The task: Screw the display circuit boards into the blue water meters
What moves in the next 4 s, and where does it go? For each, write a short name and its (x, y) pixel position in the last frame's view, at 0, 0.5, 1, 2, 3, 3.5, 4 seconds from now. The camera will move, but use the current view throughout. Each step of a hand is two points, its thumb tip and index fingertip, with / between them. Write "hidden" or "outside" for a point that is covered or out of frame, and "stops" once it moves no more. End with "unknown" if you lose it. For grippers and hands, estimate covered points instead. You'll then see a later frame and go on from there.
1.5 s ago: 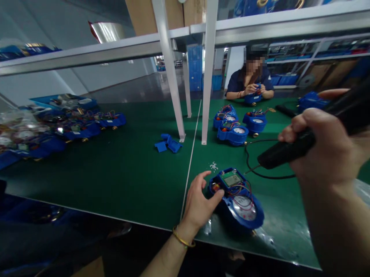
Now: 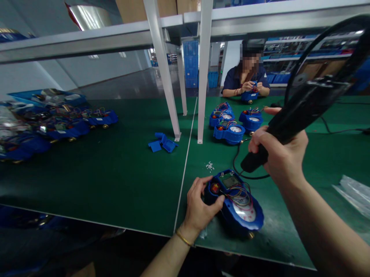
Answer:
black electric screwdriver: (289, 122) (300, 150) (259, 170) (264, 164) (302, 142) (308, 144) (308, 148)
left hand: (221, 197)/(213, 178) (190, 190)/(189, 183) (191, 188)/(200, 185) (199, 188)/(211, 188) (218, 189)/(218, 188) (220, 188)/(220, 189) (224, 192)/(221, 185)
right hand: (254, 135)/(264, 111) (302, 131)/(324, 99) (259, 154)/(270, 162) (248, 157)/(256, 131) (292, 125)/(304, 104) (301, 128)/(315, 127) (298, 129)/(307, 106)

